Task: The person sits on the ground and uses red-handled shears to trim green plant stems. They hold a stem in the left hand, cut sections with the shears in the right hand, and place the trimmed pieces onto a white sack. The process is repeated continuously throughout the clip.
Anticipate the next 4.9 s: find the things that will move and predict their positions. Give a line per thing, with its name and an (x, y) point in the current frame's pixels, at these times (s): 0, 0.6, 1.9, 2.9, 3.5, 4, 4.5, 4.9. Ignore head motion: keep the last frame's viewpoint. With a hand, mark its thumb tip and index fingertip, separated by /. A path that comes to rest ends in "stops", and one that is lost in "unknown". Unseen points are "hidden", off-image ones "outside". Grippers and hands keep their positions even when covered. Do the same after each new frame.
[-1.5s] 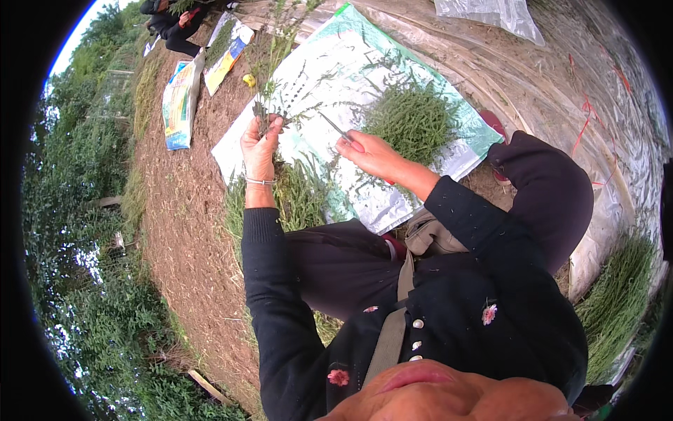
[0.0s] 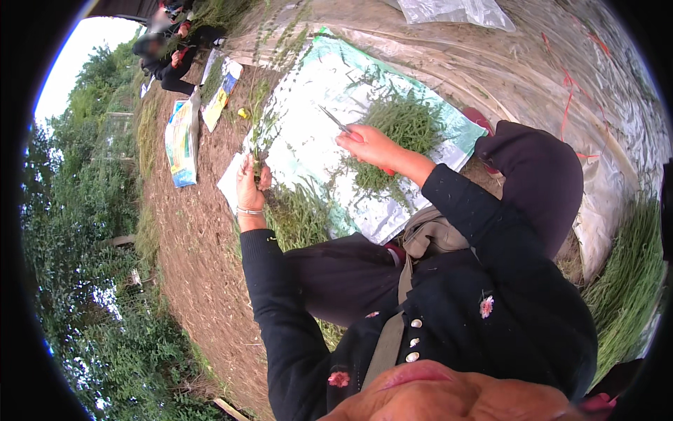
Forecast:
bunch of long green stems: (260, 137) (264, 143) (274, 147) (271, 148) (280, 140) (295, 142) (281, 144) (286, 151)
left hand: (250, 157)/(259, 160) (251, 165)/(264, 168) (259, 172)/(269, 175) (258, 178)/(271, 178) (265, 166)/(270, 169) (280, 163)/(287, 166) (268, 167)/(272, 171) (271, 170)/(274, 176)
right hand: (337, 141)/(345, 147) (327, 144)/(333, 145) (335, 138)/(343, 145) (338, 144)/(344, 153) (341, 147)/(347, 151) (332, 145)/(343, 155) (344, 131)/(352, 142) (348, 132)/(353, 142)

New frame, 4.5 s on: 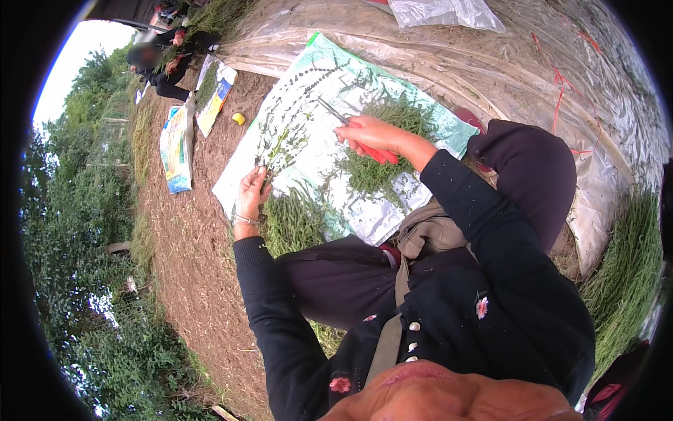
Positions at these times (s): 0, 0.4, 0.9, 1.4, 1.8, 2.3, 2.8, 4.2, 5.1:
red-handled shears: (348, 124) (351, 123) (351, 117) (352, 110) (353, 129) (346, 117) (360, 142) (284, 168) (297, 108)
bunch of long green stems: (277, 145) (282, 151) (292, 154) (297, 157) (289, 152) (306, 153) (246, 150) (225, 163) (252, 140)
left hand: (263, 168)/(267, 171) (267, 171)/(270, 177) (275, 173)/(278, 178) (279, 175)/(280, 179) (274, 168)/(277, 171) (290, 171)/(292, 175) (244, 166)/(256, 157) (212, 169)/(225, 146) (274, 150)/(275, 140)
right hand: (338, 131)/(346, 142) (342, 132)/(347, 141) (340, 124)/(347, 138) (342, 115)/(351, 129) (342, 134)/(349, 147) (333, 124)/(345, 136) (348, 149)/(357, 156) (277, 188)/(283, 187) (284, 121)/(280, 121)

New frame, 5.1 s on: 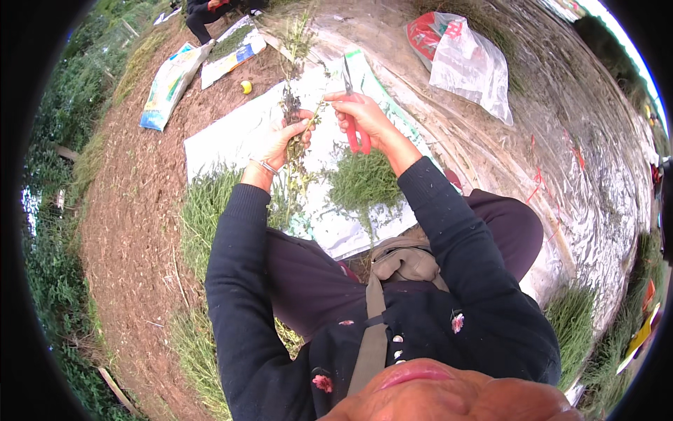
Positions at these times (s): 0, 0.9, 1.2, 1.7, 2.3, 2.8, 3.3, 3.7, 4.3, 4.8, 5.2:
red-handled shears: (350, 100) (365, 117) (347, 152) (367, 174) (367, 186) (383, 188) (383, 187) (353, 174) (357, 167) (361, 162) (360, 167)
bunch of long green stems: (291, 103) (284, 94) (297, 93) (218, 124) (174, 402) hidden hidden hidden hidden hidden hidden
single thin green sprig: hidden hidden hidden hidden hidden (279, 259) (279, 235) (275, 184) (303, 134) (316, 138) (309, 136)
left hand: (307, 123)/(311, 116) (304, 108)/(301, 108) (316, 108)/(312, 107) (215, 114)/(219, 111) (184, 410)/(168, 413) (279, 277)/(277, 275) (281, 251)/(287, 253) (258, 205)/(262, 195) (281, 159)/(284, 153) (292, 161)/(292, 154) (290, 162)/(294, 158)
right hand: (334, 104)/(326, 102) (347, 120)/(347, 125) (337, 155)/(339, 162) (356, 174)/(357, 185) (358, 191)/(358, 197) (374, 191)/(374, 196) (374, 191)/(374, 196) (344, 182)/(341, 186) (352, 172)/(340, 177) (353, 162)/(344, 173) (355, 167)/(346, 179)

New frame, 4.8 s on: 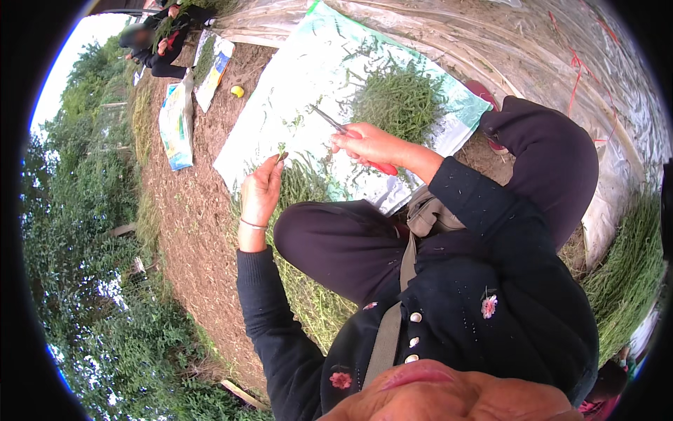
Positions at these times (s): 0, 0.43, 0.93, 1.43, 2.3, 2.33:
red-handled shears: (345, 131) (347, 137) (358, 136) (369, 133) (377, 133) (377, 133)
single thin green sprig: (291, 128) (283, 132) (244, 209) hidden hidden hidden
handful of leafy yellow-green stems: hidden hidden hidden (312, 293) (291, 275) (287, 276)
left hand: (279, 165)/(278, 156) (277, 167)/(281, 159) (243, 237)/(244, 232) (295, 311)/(290, 311) (283, 265)/(284, 265) (279, 265)/(281, 265)
right hand: (334, 138)/(335, 149) (338, 143)/(340, 153) (348, 138)/(354, 148) (362, 137)/(363, 147) (370, 135)/(369, 145) (370, 137)/(369, 147)

